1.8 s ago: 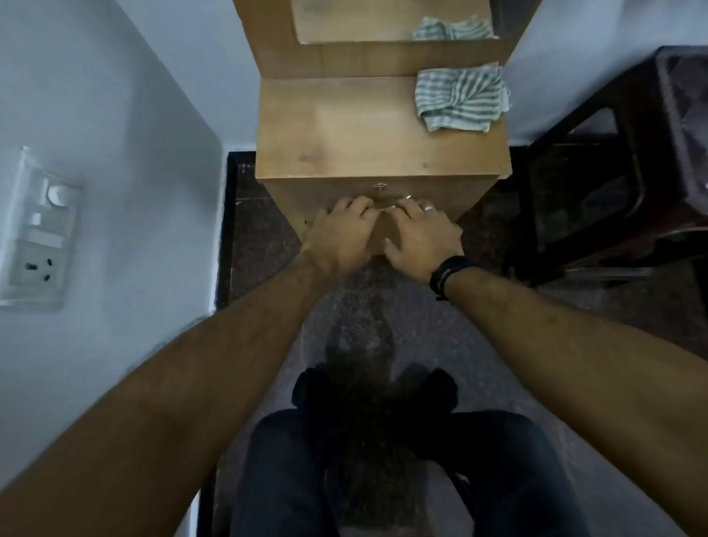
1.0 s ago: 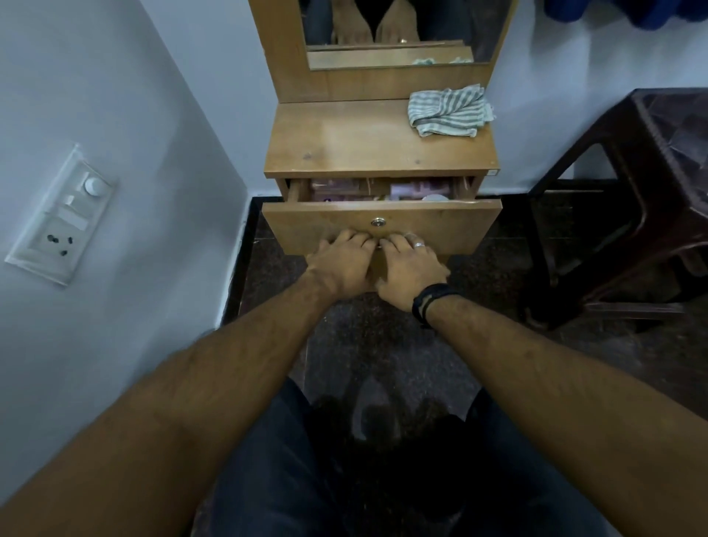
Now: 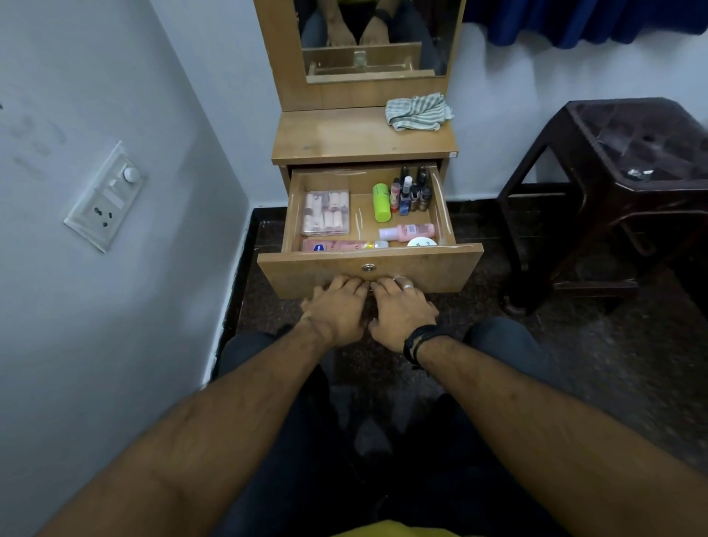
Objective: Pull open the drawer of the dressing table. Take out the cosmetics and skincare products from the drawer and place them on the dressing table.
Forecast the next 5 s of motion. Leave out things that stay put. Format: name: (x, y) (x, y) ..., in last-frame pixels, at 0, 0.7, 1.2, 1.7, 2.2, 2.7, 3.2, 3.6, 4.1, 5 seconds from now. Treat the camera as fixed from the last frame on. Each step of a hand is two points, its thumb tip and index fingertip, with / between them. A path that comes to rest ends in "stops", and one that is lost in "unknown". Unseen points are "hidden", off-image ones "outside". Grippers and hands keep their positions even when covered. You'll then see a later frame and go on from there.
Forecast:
clear box of pink press-on nails: (326, 213) (326, 213) (326, 213) (326, 213) (328, 212) (328, 212) (326, 212) (326, 211) (330, 195) (301, 129)
left hand: (368, 322)/(366, 285) (368, 326)/(367, 293) (356, 222)/(356, 218) (336, 214)/(334, 220) (336, 214)/(333, 211) (335, 219)/(334, 210) (330, 228)/(331, 225) (330, 229)/(332, 222) (334, 224)/(331, 199) (298, 150)/(284, 132)
right hand: (369, 322)/(372, 288) (371, 324)/(374, 293) (363, 227)/(365, 220) (348, 218)/(346, 218) (342, 208)/(345, 208) (338, 206)/(344, 210) (346, 210)/(345, 207) (341, 208)/(343, 211) (345, 194)/(345, 201) (301, 139)/(317, 129)

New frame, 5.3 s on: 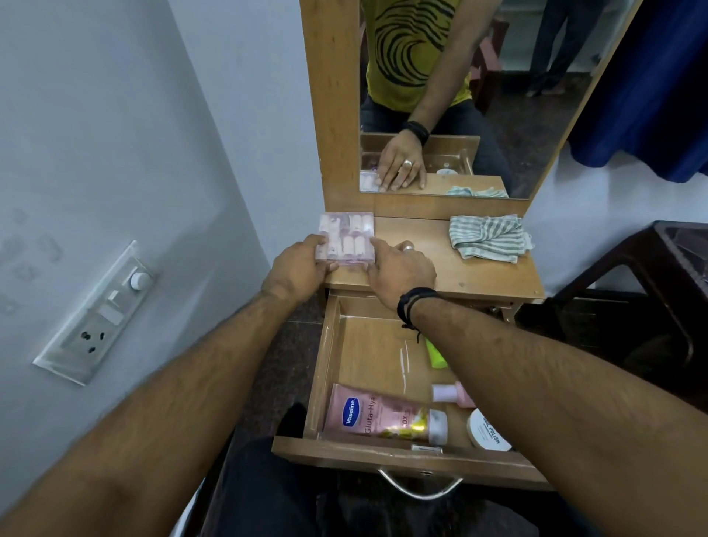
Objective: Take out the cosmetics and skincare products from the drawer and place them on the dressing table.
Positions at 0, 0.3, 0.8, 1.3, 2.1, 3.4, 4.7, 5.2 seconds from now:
pink Vaseline lotion tube: (384, 417) (384, 417) (384, 417) (384, 417) (400, 380) (369, 380) (325, 221) (325, 221)
left hand: (334, 263)/(322, 238) (329, 256)/(321, 233) (331, 261)/(321, 232) (394, 400)/(392, 384) (392, 388)/(396, 370) (366, 385)/(351, 362) (327, 247)/(309, 220) (330, 262)/(304, 226)
right hand: (368, 259)/(373, 236) (370, 255)/(376, 235) (368, 258)/(383, 227) (403, 383)/(405, 380) (414, 416)/(417, 393) (370, 363)/(374, 353) (318, 259)/(333, 228) (322, 272)/(339, 228)

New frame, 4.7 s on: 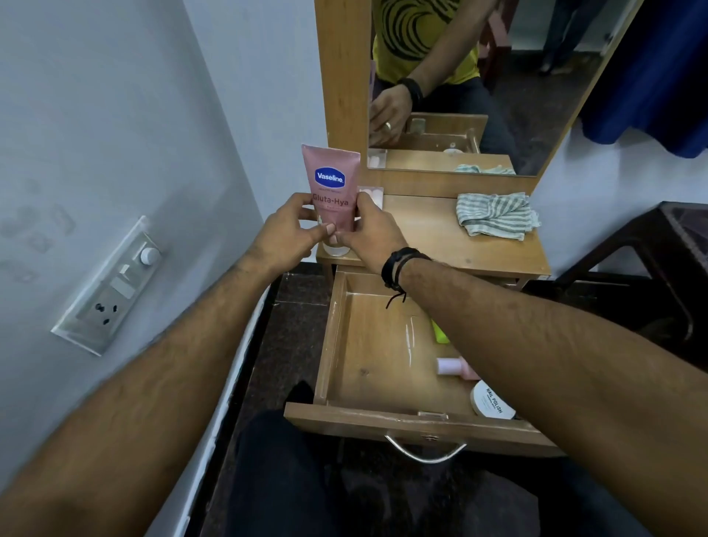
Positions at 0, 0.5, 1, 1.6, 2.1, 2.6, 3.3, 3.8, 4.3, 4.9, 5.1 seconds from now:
small pink bottle with white cap: (461, 368) (461, 368) (461, 368) (461, 368) (465, 366) (461, 354) (381, 221) (365, 216) stops
lime green roll-on bottle: (440, 333) (440, 333) (440, 333) (440, 333) (440, 333) (440, 333) (440, 333) (440, 333) (440, 333) (450, 321) (447, 313)
left hand: (336, 221)/(318, 195) (339, 236)/(313, 201) (353, 255)/(339, 244) (473, 390)/(465, 393) (453, 372)/(444, 349) (453, 360)/(448, 342) (376, 248)/(370, 224) (368, 249)/(364, 223) (371, 252)/(363, 229) (437, 313)/(437, 310) (435, 324)/(435, 322)
right hand: (327, 233)/(342, 203) (331, 247)/(347, 204) (377, 263)/(391, 224) (490, 398)/(497, 391) (477, 388)/(491, 378) (476, 369)/(485, 355) (374, 240)/(387, 231) (366, 240)/(373, 227) (368, 245)/(379, 216) (445, 315)/(447, 307) (444, 326)/(443, 313)

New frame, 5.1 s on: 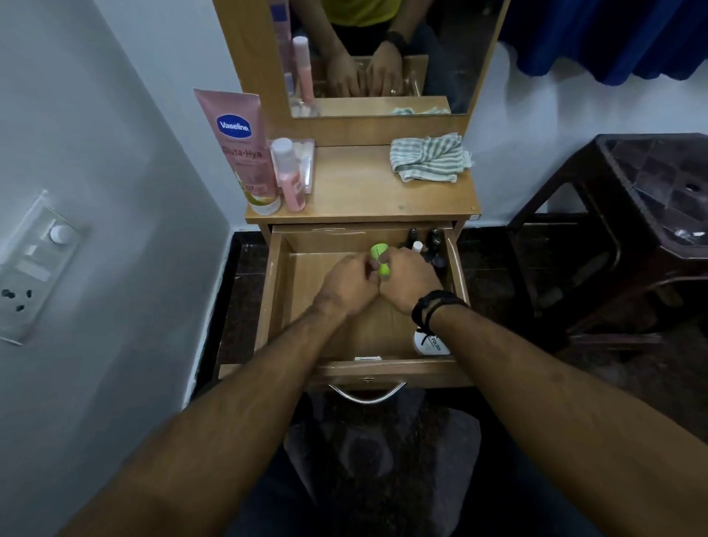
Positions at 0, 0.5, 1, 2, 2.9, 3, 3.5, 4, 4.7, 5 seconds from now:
lime green roll-on bottle: (381, 261) (383, 264) (380, 265) (324, 176) (314, 173) (313, 175) (319, 176) stops
left hand: (373, 275)/(374, 273) (384, 286)/(374, 270) (382, 282)/(362, 271) (322, 205)/(316, 179) (319, 205)/(310, 180) (322, 209)/(312, 182) (403, 254)/(403, 247) (414, 259)/(411, 245) (419, 259)/(408, 256) (420, 264)/(409, 257)
right hand: (381, 275)/(381, 263) (387, 283)/(384, 269) (390, 289)/(380, 269) (320, 199)/(335, 181) (316, 199)/(325, 171) (324, 201)/(335, 166) (440, 244)/(438, 235) (441, 264)/(441, 256) (435, 268)/(444, 265) (433, 265)/(437, 256)

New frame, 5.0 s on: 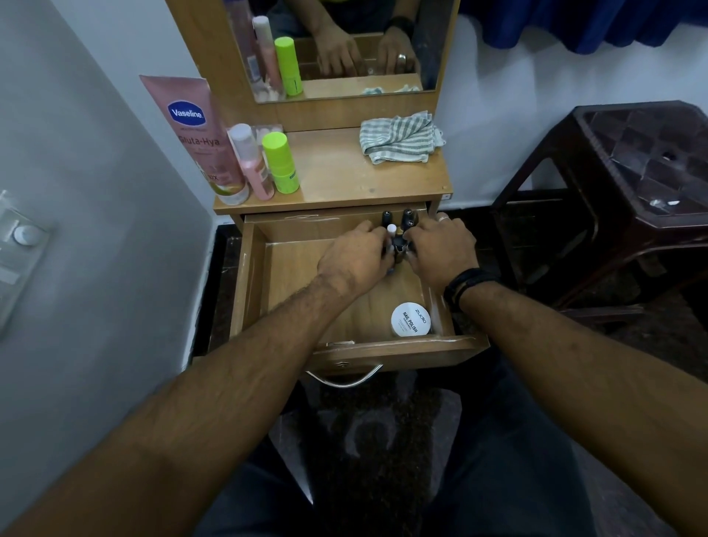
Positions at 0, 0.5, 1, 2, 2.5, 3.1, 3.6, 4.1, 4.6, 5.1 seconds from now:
blue nail polish bottle: (387, 249) (386, 249) (369, 258) (328, 95) (325, 93) (323, 89) (324, 93) (325, 100) stops
dark glitter nail polish bottle: (410, 248) (411, 248) (399, 249) (345, 104) stops
coral nail polish bottle with pink cap: (376, 252) (376, 252) (376, 252) (376, 252) (376, 252) (376, 252) (376, 252) (377, 254) (368, 252) (358, 250)
left hand: (392, 247)/(382, 241) (389, 249)/(381, 243) (384, 231)/(370, 225) (324, 95)/(321, 86) (322, 87)/(319, 87) (320, 84)/(320, 85) (370, 133)/(366, 130) (379, 248)/(377, 240) (382, 245)/(372, 236) (370, 225)/(363, 213)
right hand: (407, 247)/(411, 239) (413, 246)/(411, 235) (416, 251)/(418, 245) (348, 103)/(350, 106) (344, 111)/(343, 105) (342, 109)/(343, 94) (387, 149)/(384, 152) (400, 252)/(403, 246) (394, 246)/(401, 243) (397, 234)/(403, 232)

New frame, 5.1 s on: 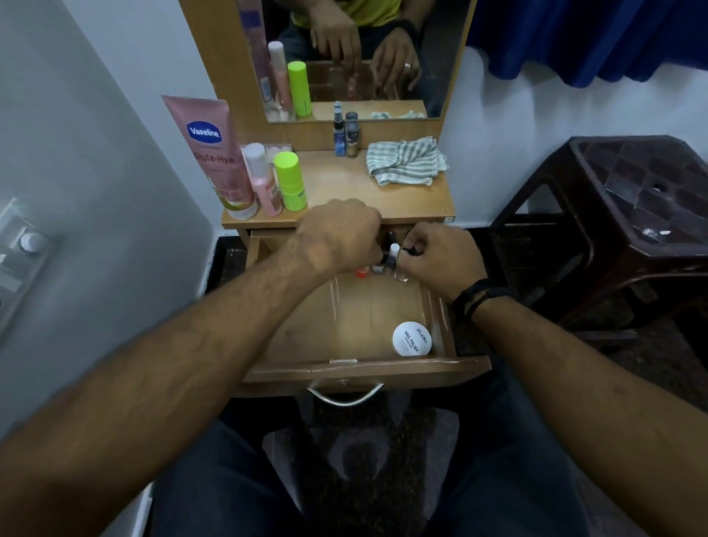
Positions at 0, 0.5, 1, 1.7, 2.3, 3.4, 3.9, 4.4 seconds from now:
coral nail polish bottle with pink cap: (362, 268) (336, 144) (338, 157) (339, 155) hidden (340, 144) (340, 144) hidden
brown nail polish bottle with black cap: (405, 267) (371, 157) (351, 152) (351, 152) hidden (354, 151) (354, 151) hidden
pale lavender nail polish bottle with black cap: (378, 264) (378, 264) (378, 264) (378, 264) (378, 264) (379, 264) (374, 272) (346, 165)
nude nail polish bottle with black cap: (412, 242) (412, 242) (412, 242) (412, 242) (412, 242) (394, 261) (396, 269) (371, 163)
left hand: (376, 245)/(368, 233) (340, 109)/(334, 99) (335, 125)/(330, 114) (334, 120)/(332, 112) (363, 139)/(360, 129) (375, 251)/(375, 249) (380, 254)/(372, 243) (348, 127)/(341, 121)
right hand: (402, 255)/(407, 253) (379, 143)/(376, 144) (357, 134)/(355, 136) (352, 137)/(353, 129) (377, 148)/(376, 149) (390, 263)/(390, 256) (396, 253)/(394, 252) (381, 149)/(375, 150)

